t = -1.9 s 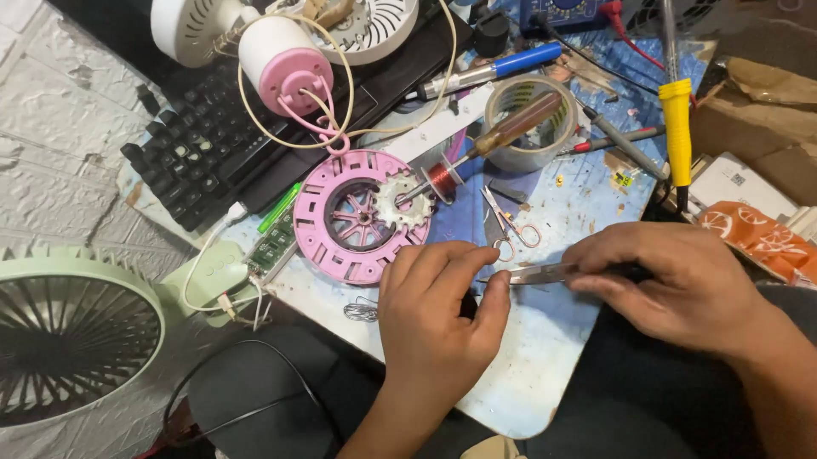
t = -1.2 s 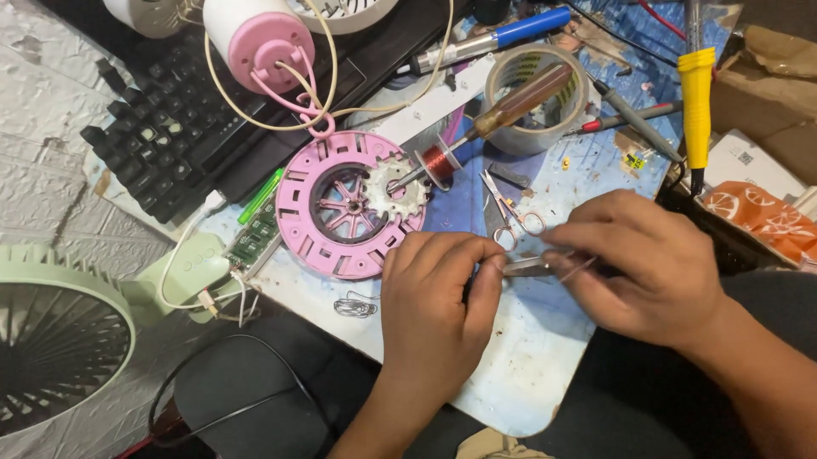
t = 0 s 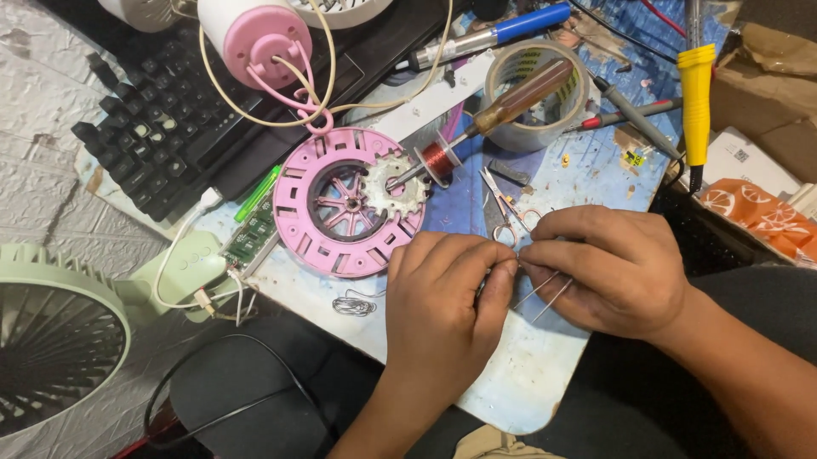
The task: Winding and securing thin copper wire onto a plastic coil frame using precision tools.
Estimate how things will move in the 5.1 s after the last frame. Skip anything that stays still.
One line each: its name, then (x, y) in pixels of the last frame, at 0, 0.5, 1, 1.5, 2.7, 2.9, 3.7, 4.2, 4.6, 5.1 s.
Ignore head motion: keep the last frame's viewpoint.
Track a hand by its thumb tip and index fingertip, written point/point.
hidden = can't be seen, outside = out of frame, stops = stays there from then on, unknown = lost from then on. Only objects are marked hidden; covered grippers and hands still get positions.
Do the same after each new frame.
short pink insulated wire: (557, 288) (556, 287) (555, 287) (555, 281) (523, 251) (519, 251) (515, 253) stops
small black coil frame: hidden hidden hidden (478, 297) (460, 279) (458, 277) (459, 278) (459, 278) (456, 280) (453, 280)
left hand: (507, 264)/(508, 265) (505, 264)/(508, 263) (508, 263)/(509, 264) (515, 269)/(514, 265) (488, 266)/(502, 263) stops
right hand: (532, 266)/(526, 250) (529, 265)/(527, 250) (531, 267)/(525, 253) (536, 272)/(527, 251) (554, 231)/(528, 223) (551, 235)/(524, 224) (541, 243)/(518, 228) (547, 244)/(518, 233) (546, 240)/(522, 232) (542, 255)/(522, 237)

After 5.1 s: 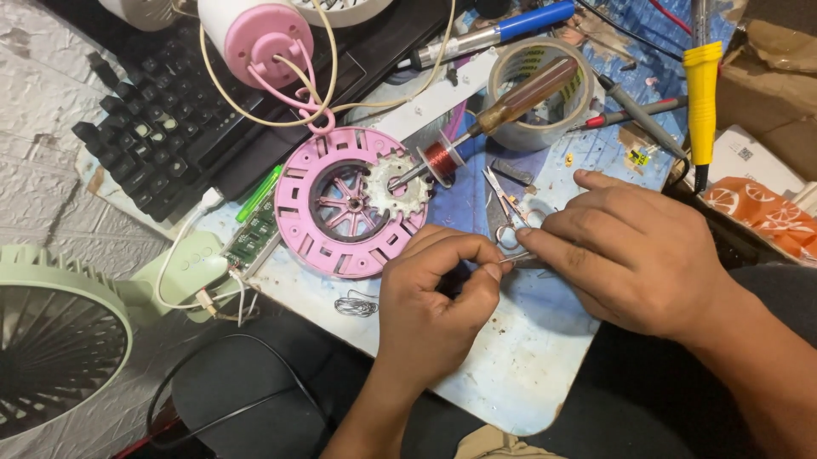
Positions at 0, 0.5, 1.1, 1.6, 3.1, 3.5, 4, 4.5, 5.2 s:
short pink insulated wire: (517, 258) (517, 262) (522, 264) (526, 266) (519, 264) (520, 264) (530, 265) (568, 294) (574, 298)
small black coil frame: (454, 279) (457, 282) (455, 282) (460, 288) (460, 287) (460, 287) (463, 292) (471, 297) (474, 301)
left hand: (493, 267)/(501, 275) (493, 272)/(499, 277) (493, 270)/(502, 276) (498, 277)/(506, 286) (499, 272)/(504, 282) (498, 271)/(502, 279) (501, 283)/(506, 293) (513, 279)/(516, 287) (519, 281)/(519, 285)
right hand: (545, 254)/(524, 236) (550, 256)/(527, 238) (569, 252)/(539, 229) (559, 254)/(533, 240) (557, 274)/(527, 244) (567, 271)/(531, 242) (570, 266)/(539, 244) (533, 288)/(525, 264) (541, 281)/(537, 279)

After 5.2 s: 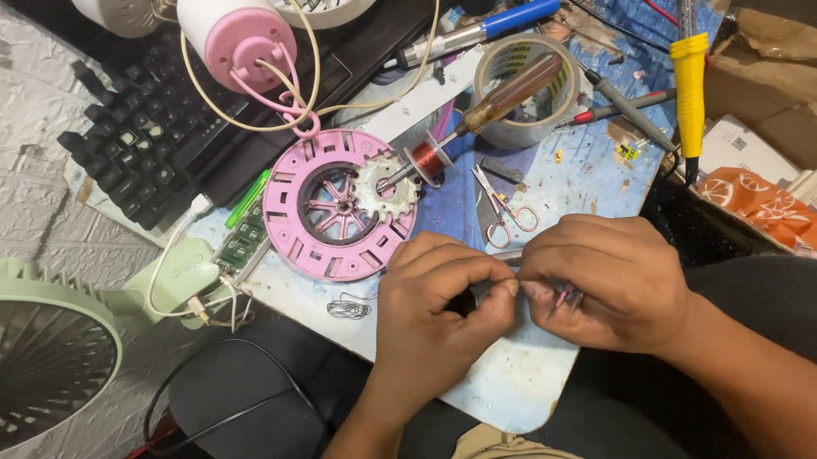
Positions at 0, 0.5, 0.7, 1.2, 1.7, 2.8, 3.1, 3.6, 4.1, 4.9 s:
short pink insulated wire: (562, 296) (586, 288) (584, 300) (573, 301) (591, 279) (570, 294) (572, 292) (584, 295) (569, 299) (583, 279)
right hand: (528, 280)/(525, 277) (535, 270)/(533, 261) (532, 283)/(522, 268) (532, 279)/(523, 272) (555, 269)/(540, 263) (536, 279)/(525, 267) (539, 280)/(528, 274) (533, 278)/(530, 264) (532, 277)/(524, 270) (514, 290)/(513, 259)

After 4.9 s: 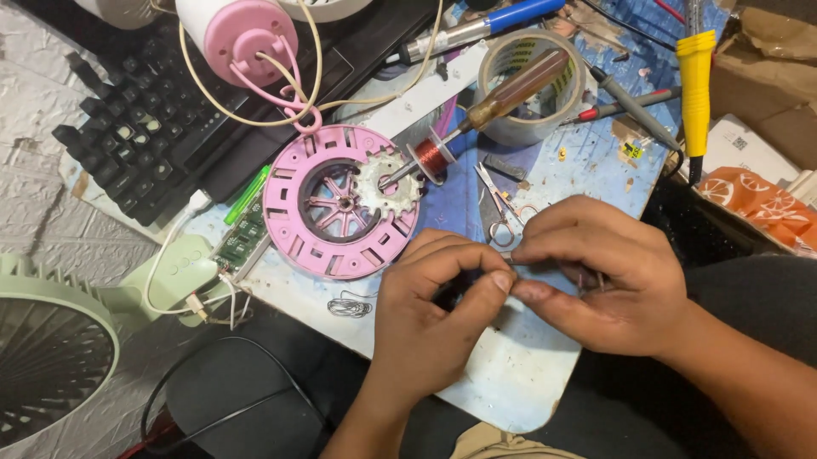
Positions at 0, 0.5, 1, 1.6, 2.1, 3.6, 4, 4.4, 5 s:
short pink insulated wire: (587, 279) (566, 283) (571, 272) (561, 281) (566, 274) (568, 266) (564, 269) (560, 268) (577, 279)
left hand: (504, 272)/(507, 280) (505, 271)/(505, 268) (498, 264)/(502, 261) (490, 266)/(500, 274) (497, 269)/(502, 280) (503, 272)/(506, 284) (505, 277)/(506, 284) (506, 273)/(505, 280) (499, 274)/(501, 285)
right hand: (517, 289)/(517, 258) (516, 283)/(509, 264) (527, 260)/(520, 255) (513, 279)/(511, 271) (518, 271)/(501, 251) (520, 275)/(506, 259) (519, 274)/(514, 269) (521, 263)/(522, 266) (524, 278)/(512, 266)

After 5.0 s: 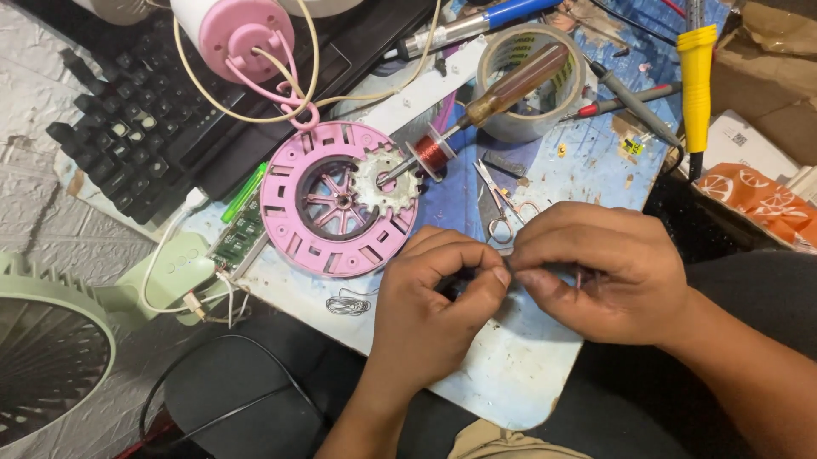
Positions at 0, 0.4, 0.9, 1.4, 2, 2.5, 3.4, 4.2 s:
short pink insulated wire: (578, 277) (564, 277) (577, 281) (568, 266) (550, 263) (552, 263) (560, 243) (562, 243)
left hand: (500, 273)/(502, 283) (508, 277)/(509, 285) (505, 273)/(507, 283) (505, 276)/(505, 286) (493, 265)/(496, 273) (491, 259)/(492, 258) (489, 259)/(492, 263) (488, 259)/(492, 265)
right hand: (525, 276)/(513, 264) (526, 269)/(523, 274) (526, 283)/(517, 266) (554, 281)/(536, 253) (504, 286)/(499, 242) (519, 270)/(511, 260) (534, 240)/(527, 247) (536, 241)/(528, 246)

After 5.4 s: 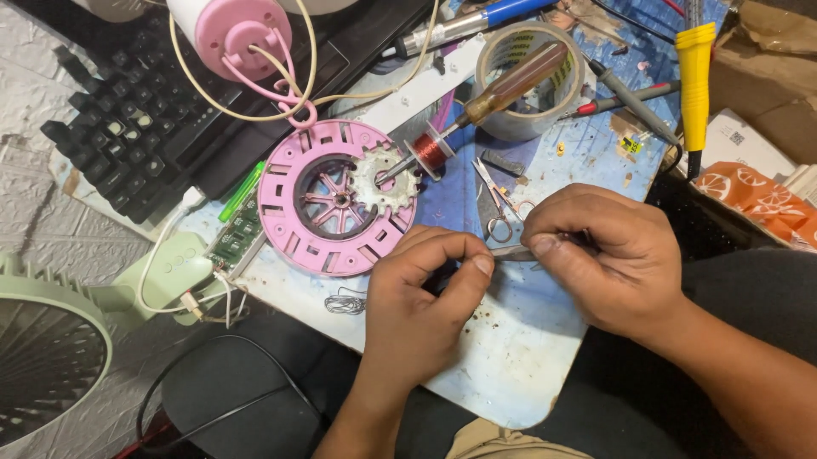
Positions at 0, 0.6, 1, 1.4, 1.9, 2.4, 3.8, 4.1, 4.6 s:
short pink insulated wire: (562, 238) (557, 250) (555, 253) (556, 262) (558, 257) (553, 269) (557, 257) (547, 260) (539, 267)
small black coil frame: (440, 279) (441, 277) (445, 281) (439, 277) (443, 280) (441, 276) (447, 285) (454, 289) (458, 293)
left hand: (486, 259)/(491, 265) (487, 257)/(494, 257) (497, 263)/(501, 263) (478, 260)/(482, 263) (482, 251)/(487, 246) (491, 255)/(493, 246) (488, 275)/(495, 277) (494, 283)/(499, 284) (500, 287)/(498, 294)
right hand: (536, 236)/(530, 244) (529, 250)/(519, 249) (521, 255)/(514, 251) (522, 260)/(518, 260) (530, 251)/(524, 250) (516, 259)/(512, 254) (519, 253)/(511, 244) (512, 270)/(498, 256) (518, 274)/(504, 274)

